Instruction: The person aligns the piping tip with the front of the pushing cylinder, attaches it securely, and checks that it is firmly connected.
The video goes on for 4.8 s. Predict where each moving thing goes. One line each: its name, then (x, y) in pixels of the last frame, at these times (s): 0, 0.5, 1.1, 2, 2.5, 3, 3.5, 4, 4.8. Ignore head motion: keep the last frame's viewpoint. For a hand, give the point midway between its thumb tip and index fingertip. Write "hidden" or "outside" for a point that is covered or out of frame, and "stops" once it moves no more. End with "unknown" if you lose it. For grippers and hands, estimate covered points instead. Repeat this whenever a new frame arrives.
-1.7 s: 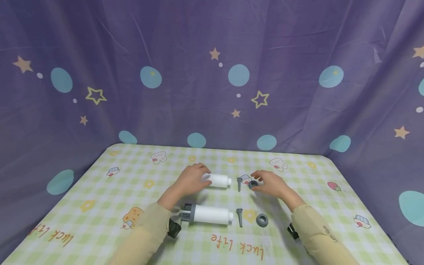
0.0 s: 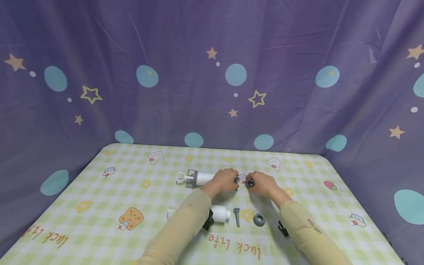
gray piping tip: (237, 183) (237, 184) (237, 185) (229, 175) (228, 175) (230, 175) (230, 174) (233, 174) (236, 174)
gray screw ring: (250, 183) (250, 184) (249, 185) (245, 180) (243, 178) (240, 178) (237, 177) stops
left hand: (233, 181) (232, 182) (233, 179) (222, 171) (219, 172) (220, 172) (222, 173) (226, 174) (230, 178)
right hand: (243, 185) (243, 185) (243, 184) (240, 179) (237, 179) (235, 178) (231, 177) stops

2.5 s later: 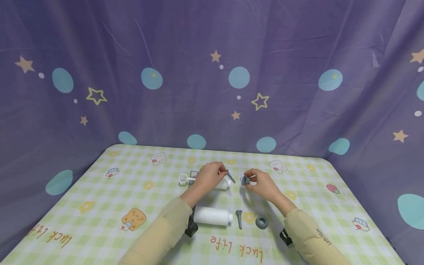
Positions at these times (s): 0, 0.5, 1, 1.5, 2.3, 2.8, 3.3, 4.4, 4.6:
gray piping tip: (231, 177) (232, 176) (233, 176) (236, 176) (239, 176) (239, 176) (242, 178) (241, 183) (241, 183)
gray screw ring: (245, 180) (242, 180) (240, 179) (238, 178) (239, 176) (238, 177) (238, 178) (236, 183) (236, 183)
left hand: (222, 173) (223, 174) (224, 175) (228, 176) (232, 179) (231, 179) (223, 177) (216, 181) (216, 182)
right hand: (240, 180) (237, 179) (234, 179) (231, 178) (232, 177) (232, 177) (233, 178) (231, 182) (231, 182)

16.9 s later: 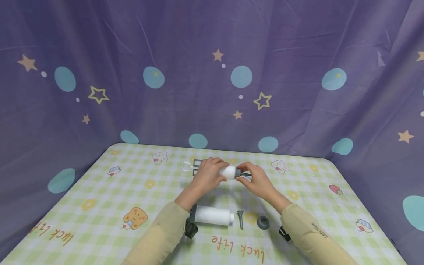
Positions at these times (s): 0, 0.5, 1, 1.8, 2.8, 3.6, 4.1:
white piping cylinder with plunger: (213, 170) (213, 168) (213, 172) (211, 178) (211, 181) stops
gray piping tip: (246, 174) (247, 172) (246, 176) (242, 181) (242, 184) stops
gray screw ring: (238, 173) (238, 171) (238, 174) (235, 180) (234, 184) stops
left hand: (224, 172) (224, 170) (224, 173) (222, 180) (221, 182) (230, 188) (239, 204)
right hand: (232, 174) (232, 171) (231, 174) (230, 180) (229, 183) (246, 187) (249, 205)

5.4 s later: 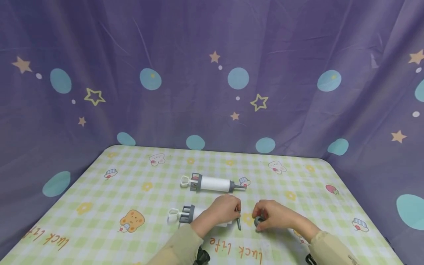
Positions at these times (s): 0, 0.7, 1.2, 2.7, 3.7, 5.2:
gray piping tip: (239, 222) (239, 217) (235, 203) (240, 189) (244, 186) (247, 203)
gray screw ring: (259, 222) (252, 216) (248, 208) (243, 190) (243, 186) (243, 203)
left hand: (234, 215) (235, 208) (232, 196) (233, 188) (236, 189) (217, 219)
right hand: (250, 223) (246, 216) (243, 207) (237, 190) (236, 187) (237, 203)

